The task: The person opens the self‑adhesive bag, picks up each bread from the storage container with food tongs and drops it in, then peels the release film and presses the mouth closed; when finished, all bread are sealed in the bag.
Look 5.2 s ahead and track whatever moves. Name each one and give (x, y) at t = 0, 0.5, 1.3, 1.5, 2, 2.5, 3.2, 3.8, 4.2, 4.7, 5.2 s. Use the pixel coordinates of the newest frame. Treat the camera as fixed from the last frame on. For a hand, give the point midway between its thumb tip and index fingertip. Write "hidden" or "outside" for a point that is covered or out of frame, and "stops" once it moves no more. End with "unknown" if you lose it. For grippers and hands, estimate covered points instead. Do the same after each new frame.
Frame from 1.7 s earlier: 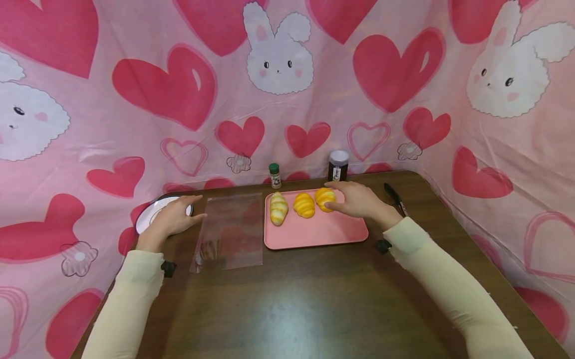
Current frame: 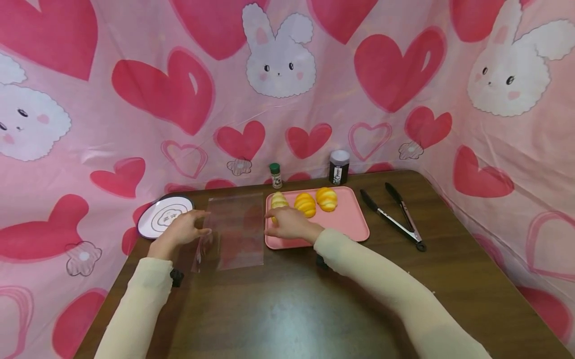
clear plastic bag: (232, 232) (232, 232) (232, 237) (231, 238) (232, 239) (229, 240) (217, 237) (228, 242) (229, 241) (222, 246) (222, 243)
left hand: (208, 224) (208, 229) (213, 235) (214, 236) (215, 237) (213, 237) (208, 234) (207, 237) (206, 241) (200, 232) (199, 224)
right hand: (264, 226) (258, 233) (257, 246) (258, 247) (256, 246) (256, 240) (262, 231) (262, 231) (262, 232) (266, 228) (275, 219)

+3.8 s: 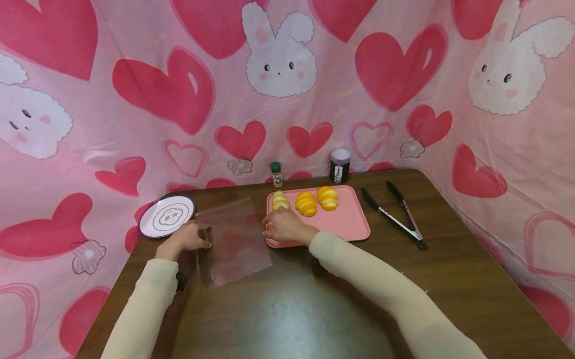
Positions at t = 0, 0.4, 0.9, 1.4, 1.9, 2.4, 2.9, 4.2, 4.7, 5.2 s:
clear plastic bag: (229, 241) (230, 240) (222, 245) (222, 242) (236, 240) (251, 240) stops
left hand: (208, 236) (207, 240) (201, 231) (200, 223) (218, 216) (233, 215) (237, 218) (268, 219) (266, 217) (261, 218)
right hand: (263, 230) (263, 231) (267, 227) (275, 218) (283, 204) (280, 210) (279, 213) (269, 214) stops

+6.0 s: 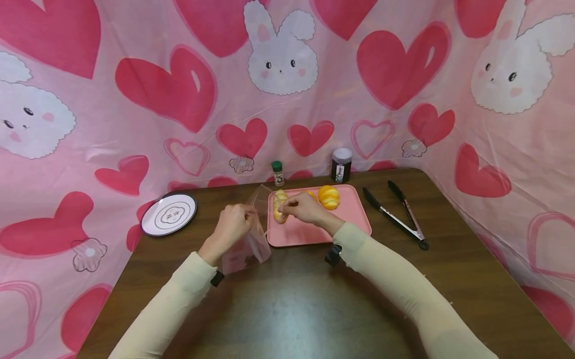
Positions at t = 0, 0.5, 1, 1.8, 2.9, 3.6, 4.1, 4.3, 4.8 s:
clear plastic bag: (252, 235) (252, 234) (250, 233) (250, 229) (251, 230) (246, 227) stops
left hand: (251, 216) (254, 218) (253, 221) (259, 226) (260, 227) (262, 228) (256, 230) stops
right hand: (279, 212) (279, 213) (279, 214) (280, 216) (280, 220) (297, 211) (333, 200) (348, 198) (382, 200)

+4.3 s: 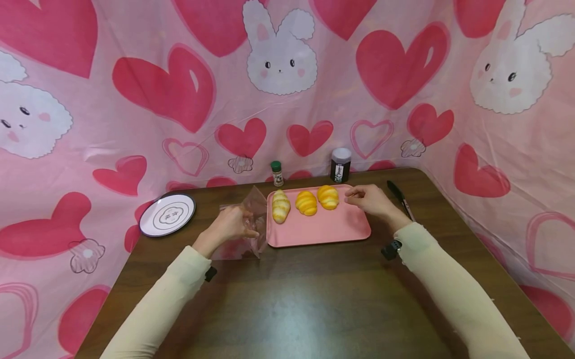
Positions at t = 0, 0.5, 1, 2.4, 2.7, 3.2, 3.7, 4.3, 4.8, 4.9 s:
black and steel food tongs: (402, 210) (402, 210) (399, 217) (397, 206) (386, 201) (351, 205) (323, 216) (309, 223) stops
right hand: (347, 198) (382, 200) (404, 209) (405, 206) (393, 203) (359, 211) (331, 222) (311, 227) stops

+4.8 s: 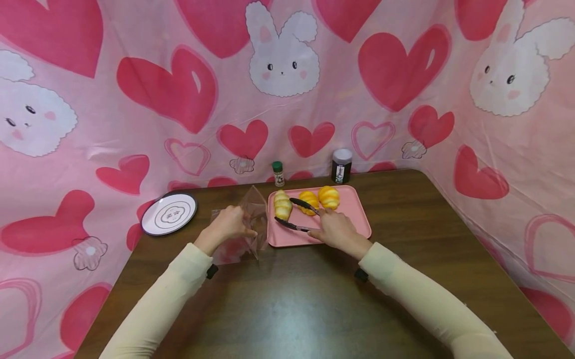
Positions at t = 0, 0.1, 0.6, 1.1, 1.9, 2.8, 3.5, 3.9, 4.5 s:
black and steel food tongs: (312, 221) (312, 222) (311, 221) (314, 221) (315, 223) (316, 224) (323, 227) (323, 228) (330, 221)
right hand: (314, 226) (315, 226) (313, 232) (316, 227) (318, 230) (320, 229) (326, 233) (325, 235) (332, 227)

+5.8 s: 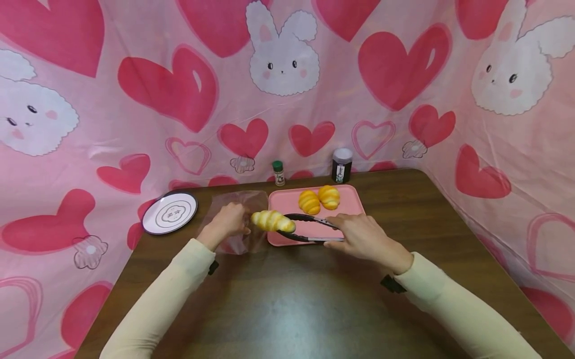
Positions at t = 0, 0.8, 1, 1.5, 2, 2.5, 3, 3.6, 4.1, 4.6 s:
clear plastic bag: (236, 222) (240, 225) (240, 224) (240, 224) (235, 222) (235, 222) (238, 223) (236, 219) (226, 213) (231, 217)
black and steel food tongs: (322, 229) (316, 229) (316, 229) (311, 231) (306, 232) (304, 230) (307, 232) (305, 230) stops
left hand: (246, 228) (254, 221) (254, 220) (259, 224) (262, 225) (259, 224) (258, 222) (260, 219) stops
right hand: (325, 235) (320, 235) (320, 235) (314, 236) (309, 238) (306, 238) (309, 239) (307, 237) stops

